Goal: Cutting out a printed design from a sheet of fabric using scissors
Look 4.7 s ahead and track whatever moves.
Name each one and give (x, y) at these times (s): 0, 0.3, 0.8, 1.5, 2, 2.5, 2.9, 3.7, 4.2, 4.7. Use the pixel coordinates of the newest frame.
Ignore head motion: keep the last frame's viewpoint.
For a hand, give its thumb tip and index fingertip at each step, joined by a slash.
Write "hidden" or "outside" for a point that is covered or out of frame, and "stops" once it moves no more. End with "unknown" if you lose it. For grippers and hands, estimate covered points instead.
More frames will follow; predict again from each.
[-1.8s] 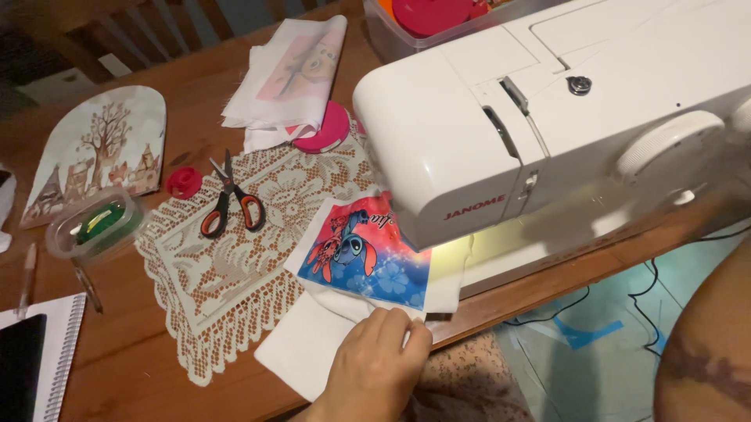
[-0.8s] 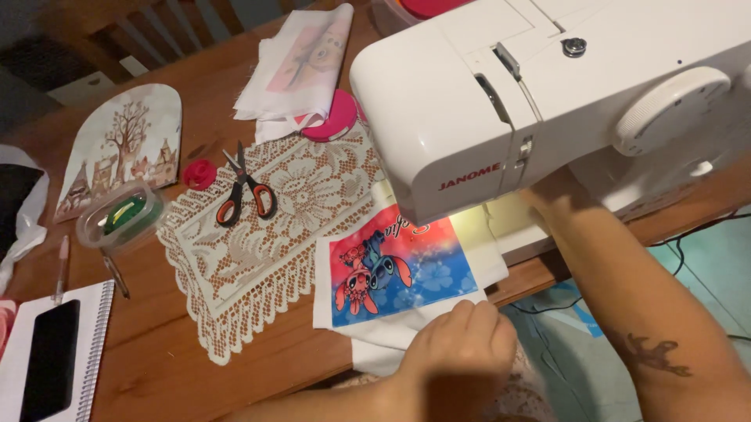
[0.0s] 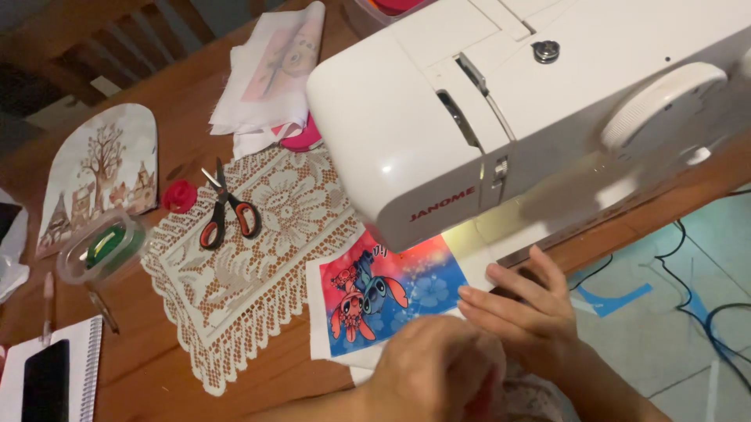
white fabric with pink and blue Stitch print: (405, 314) (408, 313) (407, 311) (411, 304) (411, 295) (409, 290) (409, 286) (406, 284) (405, 280) (402, 278)
left hand: (490, 367)/(479, 367) (474, 318)/(461, 256) (466, 311)/(468, 254) (474, 320)/(463, 259) (461, 309)/(454, 267) (458, 296)/(451, 256) (455, 289)/(445, 250) (446, 282)/(432, 247) (438, 274)/(426, 242) (431, 264)/(424, 233)
right hand: (480, 313)/(464, 306) (496, 320)/(468, 308) (506, 310)/(469, 300) (499, 304)/(464, 291) (494, 296)/(460, 288) (487, 293)/(456, 283) (478, 291)/(453, 278) (469, 286)/(453, 276) (478, 288)/(453, 277) (471, 276)/(454, 275)

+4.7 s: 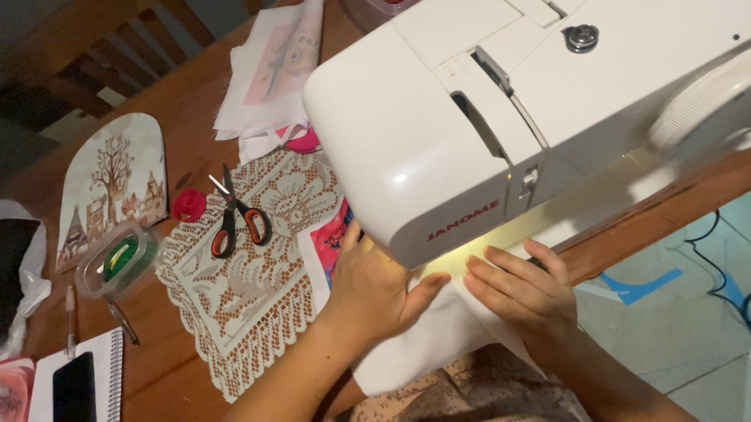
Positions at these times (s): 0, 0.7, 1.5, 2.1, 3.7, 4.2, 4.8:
white fabric with pink and blue Stitch print: (414, 287) (398, 280) (395, 280) (417, 257) (439, 279) (434, 273) (333, 332)
left hand: (445, 273)/(435, 239) (431, 262)/(420, 242) (431, 264)/(416, 247) (403, 155)/(400, 157) (419, 222)/(412, 222) (406, 221)/(395, 232) (304, 297)/(306, 262)
right hand: (488, 281)/(470, 280) (669, 192)/(750, 148) (677, 202)/outside (553, 168)/(585, 210) unknown

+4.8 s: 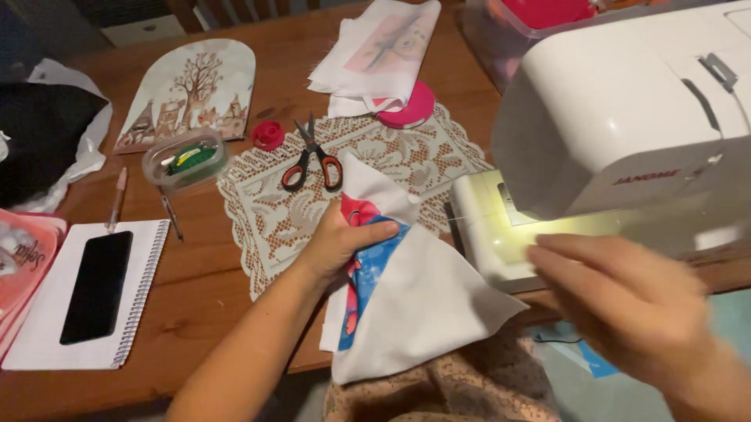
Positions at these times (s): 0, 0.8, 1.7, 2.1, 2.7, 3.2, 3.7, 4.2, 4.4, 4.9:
white fabric with pink and blue Stitch print: (405, 272) (410, 294) (388, 277) (384, 279) (362, 274) (358, 280) (361, 272) (357, 266) (353, 266) (348, 266)
black and orange scissors: (311, 156) (301, 155) (405, 175) (475, 308) (454, 274) (425, 236) (429, 236) (409, 221) stops
left hand: (396, 232)/(395, 208) (415, 241)/(415, 242) (404, 230)/(397, 228) (395, 234)/(393, 224) (383, 250)/(365, 249) (344, 220)/(344, 216) (353, 234)/(354, 240) (364, 219)/(350, 211) (360, 212)/(351, 209) (355, 228)/(355, 219)
right hand: (572, 281)/(548, 246) (312, 168)/(323, 162) (411, 239)/(434, 233) (483, 351)/(481, 366) (446, 315)/(441, 307) (410, 278)/(402, 257) (412, 277)/(404, 267) (395, 265)/(393, 237) stops

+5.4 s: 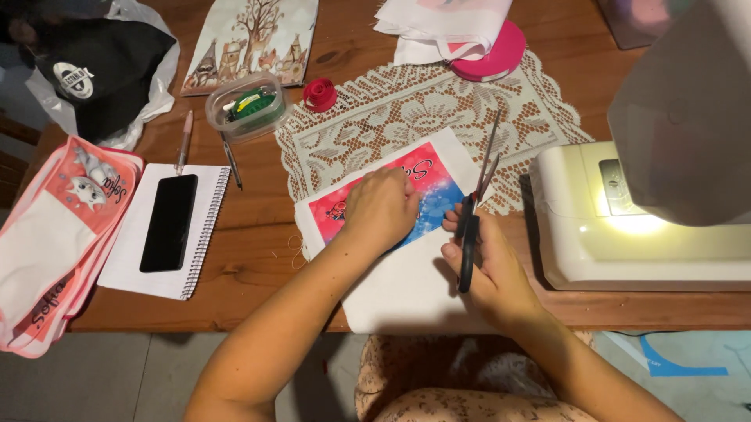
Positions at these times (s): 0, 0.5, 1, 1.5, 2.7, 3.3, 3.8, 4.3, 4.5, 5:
white fabric with pink and blue Stitch print: (401, 238) (402, 240) (410, 240) (406, 244) (405, 241) (408, 245) (413, 242) (404, 245) (396, 233) (373, 213)
black and orange scissors: (474, 203) (473, 203) (477, 204) (478, 203) (474, 205) (476, 204) (480, 205) (452, 217) (453, 203) (452, 174)
left hand: (415, 199)/(406, 198) (252, 107)/(251, 110) (336, 221)/(343, 208) (335, 234)/(329, 229) (339, 255)/(352, 244) (391, 251)/(393, 204) (414, 178)/(406, 140) (400, 247)/(412, 205) (370, 214)/(381, 181) (317, 240)/(347, 237)
right hand: (447, 248)/(458, 211) (447, 249)/(459, 211) (449, 250)/(460, 212) (448, 250)/(459, 212) (445, 250)/(457, 213) (448, 250)/(458, 213) (449, 247)/(456, 216) (428, 272)/(447, 236) (432, 260)/(451, 223) (435, 224)/(451, 203)

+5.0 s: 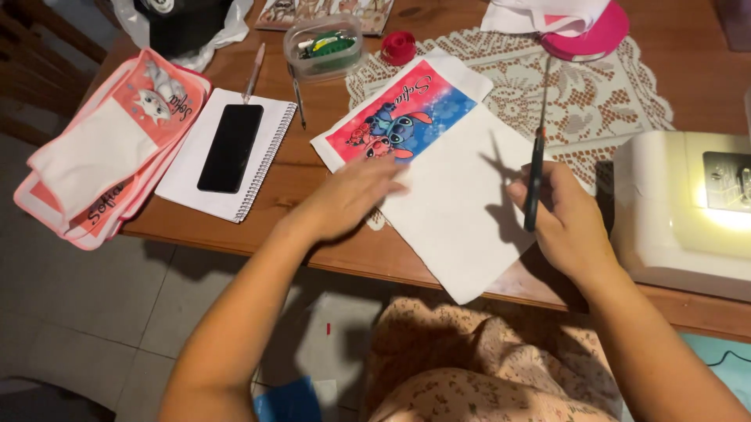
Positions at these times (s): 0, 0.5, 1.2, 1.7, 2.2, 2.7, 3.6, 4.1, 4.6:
black and orange scissors: (539, 141) (535, 141) (523, 149) (523, 151) (522, 152) (546, 350) (493, 352) (496, 353) (499, 355)
left hand: (388, 181)/(408, 189) (389, 213)/(395, 190) (385, 210)/(388, 195) (358, 199)/(356, 204) (279, 221)/(270, 213) (460, 299)/(464, 302) (459, 314)/(455, 326) (460, 317)/(459, 324) (461, 319)/(464, 323)
right hand: (510, 187)/(525, 173) (513, 193)/(524, 178) (504, 203)/(522, 181) (505, 202)/(526, 180) (505, 206)/(527, 177) (555, 399)/(525, 374) (503, 395)/(522, 400) (505, 396)/(524, 398) (511, 397)/(548, 400)

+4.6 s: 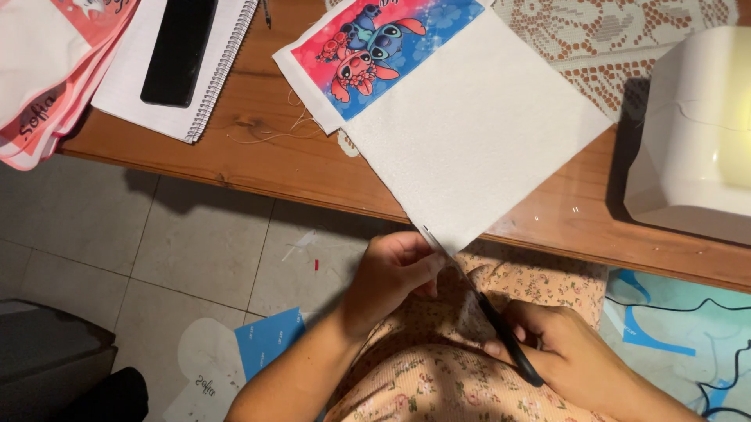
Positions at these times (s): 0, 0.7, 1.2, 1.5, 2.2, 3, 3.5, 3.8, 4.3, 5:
white fabric with pink and blue Stitch print: (439, 103) (440, 114) (445, 121) (444, 122) (447, 128) (451, 137) (456, 143) (458, 148) (457, 149) (458, 157)
black and orange scissors: (480, 300) (481, 304) (481, 308) (482, 305) (479, 304) (476, 306) (473, 304) (469, 304) (470, 302) (459, 296)
left hand: (442, 261)/(444, 266) (453, 275)/(447, 283) (463, 292)/(459, 302) (457, 284)/(455, 285) (451, 282)/(449, 290) (436, 271)/(434, 269) (443, 283)/(444, 281) (446, 293)/(446, 289) (427, 271)/(420, 276) (433, 283)/(431, 284)
right hand: (488, 342)/(527, 346) (489, 346)/(533, 347) (487, 349)/(526, 349) (490, 347)/(536, 349) (489, 345)/(536, 346) (485, 347)/(532, 348) (481, 345)/(528, 345) (475, 346)/(515, 345) (477, 344)/(523, 342) (466, 340)/(510, 335)

